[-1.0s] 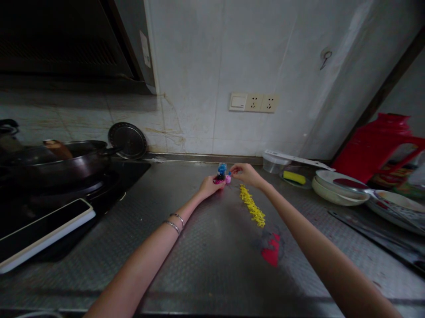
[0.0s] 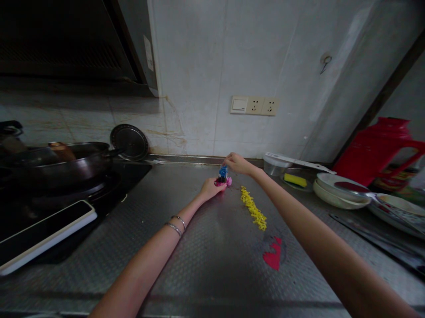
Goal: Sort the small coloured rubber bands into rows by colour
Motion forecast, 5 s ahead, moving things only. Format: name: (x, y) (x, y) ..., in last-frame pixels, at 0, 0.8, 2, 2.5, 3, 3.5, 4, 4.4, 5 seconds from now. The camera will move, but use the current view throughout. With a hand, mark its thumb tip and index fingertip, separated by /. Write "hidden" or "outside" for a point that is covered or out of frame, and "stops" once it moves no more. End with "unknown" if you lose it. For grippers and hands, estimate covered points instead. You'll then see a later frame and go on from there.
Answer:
bunch of yellow rubber bands: hidden hidden (264, 221) (260, 217) (258, 214) (261, 217) (261, 212) (252, 192) (225, 165)
right hand: (226, 162)/(224, 166) (223, 158)/(226, 168) (267, 227)/(262, 217) (263, 220)/(260, 216) (261, 216)/(260, 216) (265, 219)/(265, 219) (266, 214)/(264, 214) (257, 193)/(255, 193) (228, 166)/(229, 166)

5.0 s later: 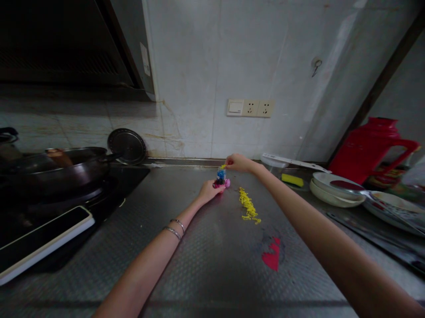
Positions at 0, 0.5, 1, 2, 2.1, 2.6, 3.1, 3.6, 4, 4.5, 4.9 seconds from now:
small clear bottle of coloured rubber bands: (221, 180) (221, 180) (221, 181) (221, 180) (220, 180) (208, 170) (209, 170) (218, 177) (221, 180) stops
yellow rubber band: hidden hidden hidden hidden hidden (217, 181) (221, 172) (227, 162) (222, 168) hidden hidden
left hand: (225, 188)/(222, 186) (225, 188)/(222, 186) (225, 188)/(222, 186) (225, 188)/(223, 186) (224, 187)/(222, 186) (213, 176)/(210, 175) (213, 176)/(210, 175) (222, 185)/(220, 182) (224, 188)/(223, 185) stops
right hand: (226, 168)/(227, 168) (225, 168)/(223, 167) (221, 162)/(224, 165) (222, 158)/(223, 167) (223, 156)/(224, 164) (221, 183)/(218, 184) (218, 182)/(215, 184) (229, 164)/(227, 162) (223, 166)/(222, 168) (218, 164)/(224, 174) (215, 162)/(223, 174)

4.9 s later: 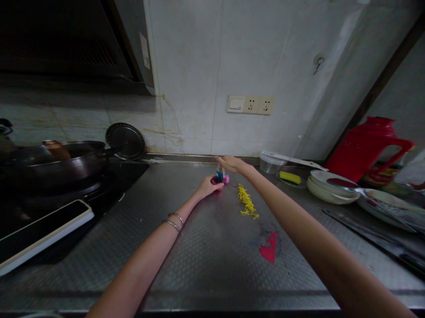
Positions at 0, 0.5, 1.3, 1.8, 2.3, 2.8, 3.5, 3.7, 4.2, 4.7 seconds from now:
bunch of yellow rubber bands: hidden hidden (251, 213) (248, 214) (246, 212) (250, 209) (248, 203) (249, 202) (251, 198) (231, 165)
right hand: (215, 158)/(222, 170) (241, 179)/(237, 178) (262, 217)/(253, 213) (254, 219)/(246, 212) (252, 217)/(240, 210) (257, 213)/(248, 206) (251, 207)/(249, 200) (250, 206)/(249, 203) (253, 200)/(250, 198) (232, 167)/(231, 166)

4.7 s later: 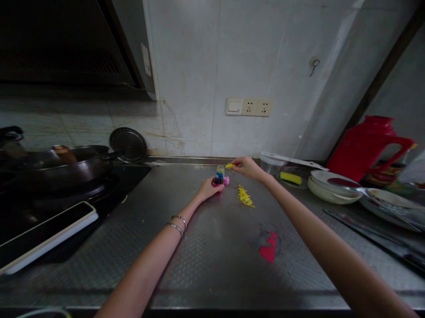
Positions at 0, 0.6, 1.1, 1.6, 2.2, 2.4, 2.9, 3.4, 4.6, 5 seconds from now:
bunch of yellow rubber bands: (230, 166) (220, 166) (219, 167) (221, 169) (220, 171) (220, 171) hidden hidden hidden hidden
left hand: (223, 186)/(221, 183) (224, 186)/(221, 182) (224, 186)/(221, 182) (223, 186)/(221, 182) (224, 186)/(221, 183) (223, 186)/(221, 183) (222, 187)/(220, 183) (212, 192)/(211, 190) (220, 165)/(220, 167) (230, 168)/(229, 167)
right hand: (231, 168)/(230, 167) (224, 166)/(218, 166) (224, 167)/(220, 167) (219, 160)/(221, 169) (219, 158)/(221, 169) (227, 161)/(224, 162) (219, 180)/(219, 176) (219, 180)/(220, 176) (231, 174)/(230, 169) (246, 168)/(243, 164)

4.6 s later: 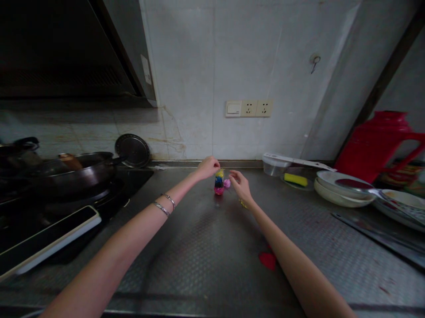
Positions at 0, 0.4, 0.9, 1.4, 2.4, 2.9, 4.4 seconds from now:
bunch of yellow rubber bands: hidden (249, 205) (251, 204) (251, 202) (222, 167) (222, 170) hidden
left hand: (219, 168)/(219, 169) (228, 171)/(227, 170) (252, 209)/(249, 203) (247, 203)/(248, 206) (219, 166)/(219, 168) (218, 170)/(220, 171) (223, 192)/(221, 185)
right hand: (230, 177)/(229, 172) (245, 170)/(242, 167) (262, 188)/(258, 185) (262, 189)/(257, 185) stops

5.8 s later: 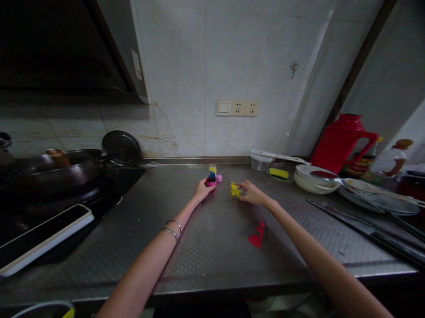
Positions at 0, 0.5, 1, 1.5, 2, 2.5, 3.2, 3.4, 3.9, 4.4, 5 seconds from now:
bunch of yellow rubber bands: (237, 191) (234, 187) (236, 186) (228, 170) (215, 162) (212, 166) (212, 167) (212, 167) (211, 168) hidden hidden
right hand: (240, 198)/(235, 186) (236, 191)/(235, 191) (239, 187)/(237, 188) (231, 171)/(230, 172) (218, 162)/(218, 162) (215, 165)/(213, 166) (213, 162)/(214, 167) (212, 157)/(213, 167) (207, 159)/(213, 168) (224, 160)/(223, 161) (233, 182)/(230, 182)

